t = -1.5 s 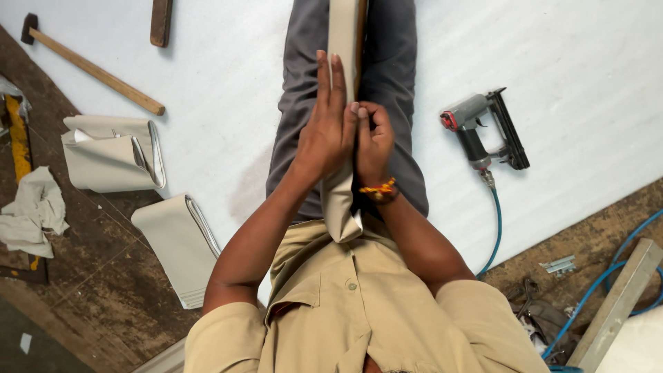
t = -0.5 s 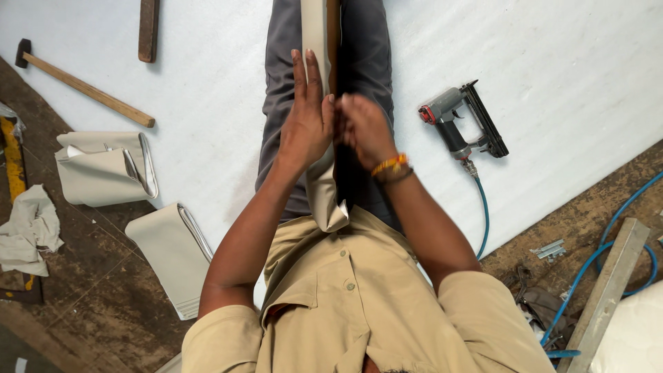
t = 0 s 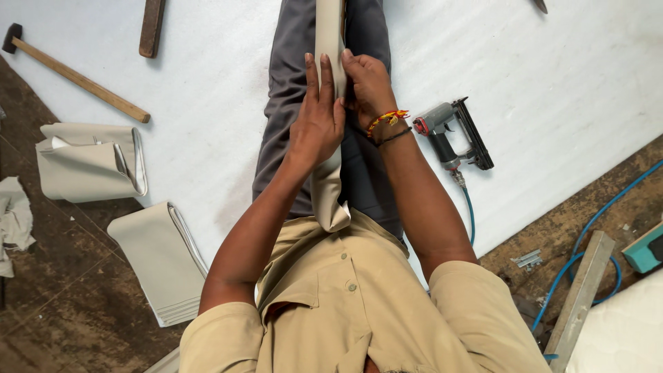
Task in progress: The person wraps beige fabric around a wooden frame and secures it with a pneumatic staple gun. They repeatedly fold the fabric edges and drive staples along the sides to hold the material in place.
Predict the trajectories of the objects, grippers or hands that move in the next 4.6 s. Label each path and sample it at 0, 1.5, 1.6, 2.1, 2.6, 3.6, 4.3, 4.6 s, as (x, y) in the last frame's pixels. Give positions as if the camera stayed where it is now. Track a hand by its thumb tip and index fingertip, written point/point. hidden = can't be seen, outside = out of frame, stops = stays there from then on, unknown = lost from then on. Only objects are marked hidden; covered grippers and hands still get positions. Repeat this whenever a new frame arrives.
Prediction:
wooden panel wrapped in beige fabric: (329, 98) (330, 124) (328, 120) (321, 105) (318, 120) (313, 118) (309, 112) (308, 108)
gray and red pneumatic staple gun: (453, 132) (453, 132) (453, 132) (453, 132) (453, 132) (414, 88) (342, 75) (341, 60)
left hand: (337, 98)/(319, 56) (337, 88)/(324, 51) (327, 85)/(315, 47) (308, 48)/(306, 18) (316, 80)/(313, 38) (290, 90)/(275, 44) (294, 94)/(277, 39) (296, 92)/(277, 37)
right hand: (346, 48)/(341, 73) (351, 50)/(342, 73) (347, 52)/(337, 74) (337, 55)/(329, 75) (328, 61)/(320, 73) (419, 120)/(418, 103) (359, 104)/(349, 83) (361, 92)/(352, 71)

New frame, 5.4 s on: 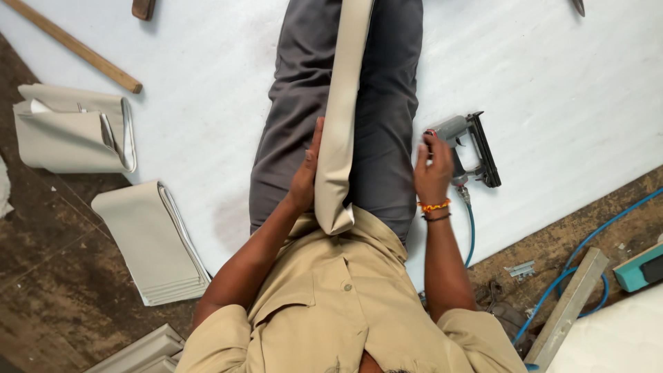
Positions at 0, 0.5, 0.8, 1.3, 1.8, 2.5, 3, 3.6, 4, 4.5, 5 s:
wooden panel wrapped in beige fabric: (343, 104) (358, 103) (335, 103) (317, 101) (324, 109) (327, 118) (349, 114) (332, 124) (339, 124) (324, 113) (323, 102)
left hand: (311, 148)/(321, 116) (349, 163)/(343, 123) (308, 146)/(314, 111) (295, 143)/(299, 108) (296, 126)/(307, 94) (325, 156)/(314, 114) (359, 161)/(354, 115) (319, 87)/(334, 64) (339, 138)/(338, 97) (305, 85)/(308, 56) (300, 116)/(297, 74)
right hand: (420, 148)/(422, 139) (371, 140)/(366, 151) (344, 134)/(333, 148) (326, 132)/(319, 148) (324, 131)/(331, 154) (341, 143)/(328, 159) (374, 89)/(351, 107) (359, 88)/(339, 102) (363, 92)/(342, 104) (346, 88)/(329, 107) (307, 88)/(300, 106)

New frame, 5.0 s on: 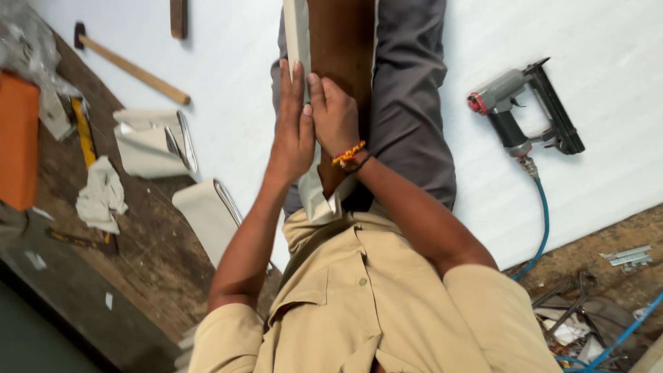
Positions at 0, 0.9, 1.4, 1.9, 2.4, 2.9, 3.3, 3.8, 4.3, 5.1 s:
wooden panel wrapped in beige fabric: (331, 88) (328, 109) (330, 115) (329, 110) (331, 97) (284, 62) outside outside (394, 18) (373, 53)
gray and red pneumatic staple gun: (522, 108) (526, 94) (358, 100) (356, 76) (514, 95) (530, 136) stops
left hand: (308, 107)/(297, 65) (306, 108)/(283, 66) (310, 112)/(283, 66) (313, 107)/(284, 65) (341, 79)/(296, 23) outside (295, 53)/(274, 39) (352, 56)/(350, 9) (372, 49)/(379, 34) outside
right hand: (313, 77)/(313, 96) (511, 123)/(524, 122) (381, 127)/(378, 112) (380, 109)/(373, 83) (495, 129)/(513, 103) (401, 181)/(408, 170) (349, 110)/(392, 72) unknown

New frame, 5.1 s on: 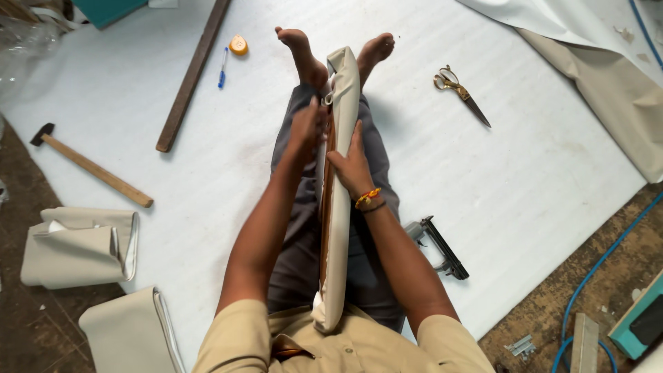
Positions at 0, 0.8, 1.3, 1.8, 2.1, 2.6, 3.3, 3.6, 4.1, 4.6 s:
wooden panel wrapped in beige fabric: (337, 186) (340, 189) (342, 184) (347, 185) (354, 186) (352, 188) (356, 187) (363, 189) (360, 193) (370, 198)
left hand: (315, 97)/(330, 113) (333, 57)/(339, 73) (334, 65)/(345, 85) (341, 69)/(349, 85) (348, 68)/(355, 86) (343, 67)/(351, 86) (353, 68)/(360, 86) (362, 67)/(366, 85) (366, 69)/(369, 86) (389, 76)/(386, 96)
right hand: (331, 155)/(360, 120) (333, 160)/(361, 127) (332, 136)/(360, 98) (343, 126)/(371, 72) (350, 120)/(370, 68) (354, 102)/(349, 94) (379, 79)/(359, 73) (380, 81)/(364, 76) (372, 90)/(379, 66) (416, 256)/(428, 252)

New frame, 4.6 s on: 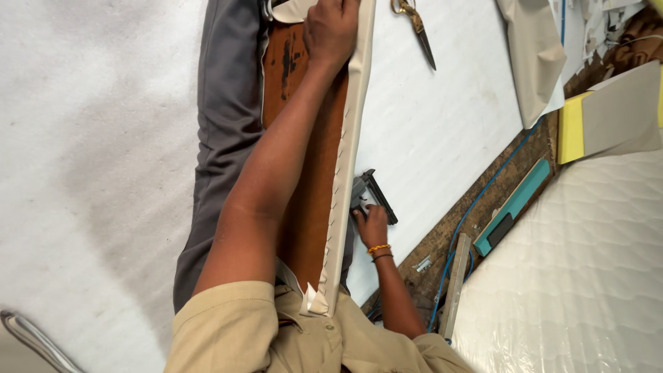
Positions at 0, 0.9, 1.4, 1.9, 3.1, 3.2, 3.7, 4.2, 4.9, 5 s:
wooden panel wrapped in beige fabric: (316, 155) (323, 157) (328, 158) (312, 153) (278, 134) (275, 136) (296, 152) (299, 159) (307, 155) (305, 159)
gray and red pneumatic staple gun: (371, 197) (479, 66) (483, 17) (473, 42) (386, 178) stops
right hand: (355, 207)/(366, 202) (490, 99)/(497, 77) (460, 50)/(471, 34) (464, 69)/(495, 20) (292, 89)/(289, 69) (298, 85)/(288, 63) (343, 76)/(305, 55) (321, 85)/(349, 26) (374, 32)/outside (385, 43)/outside

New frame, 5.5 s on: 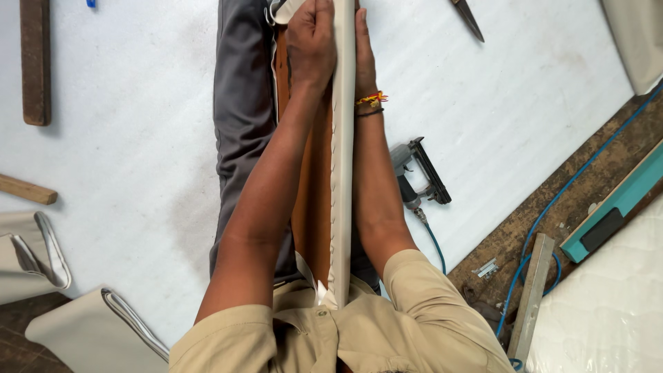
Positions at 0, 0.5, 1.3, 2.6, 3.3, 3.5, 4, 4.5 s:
gray and red pneumatic staple gun: (417, 171) (417, 171) (425, 157) (492, 47) (434, 170) stops
left hand: outside/(326, 30) outside/(330, 26) (369, 1)/(368, 35) outside/(348, 13) outside/(316, 41) (319, 1)/(316, 44) (331, 15)/(326, 46) (331, 14)/(333, 40)
right hand: outside (381, 39)/(360, 5) (426, 173)/(431, 161) (481, 77)/(513, 33) (374, 143)/(376, 129) (339, 90)/(327, 72) (362, 60)/(325, 47) (359, 26)/outside

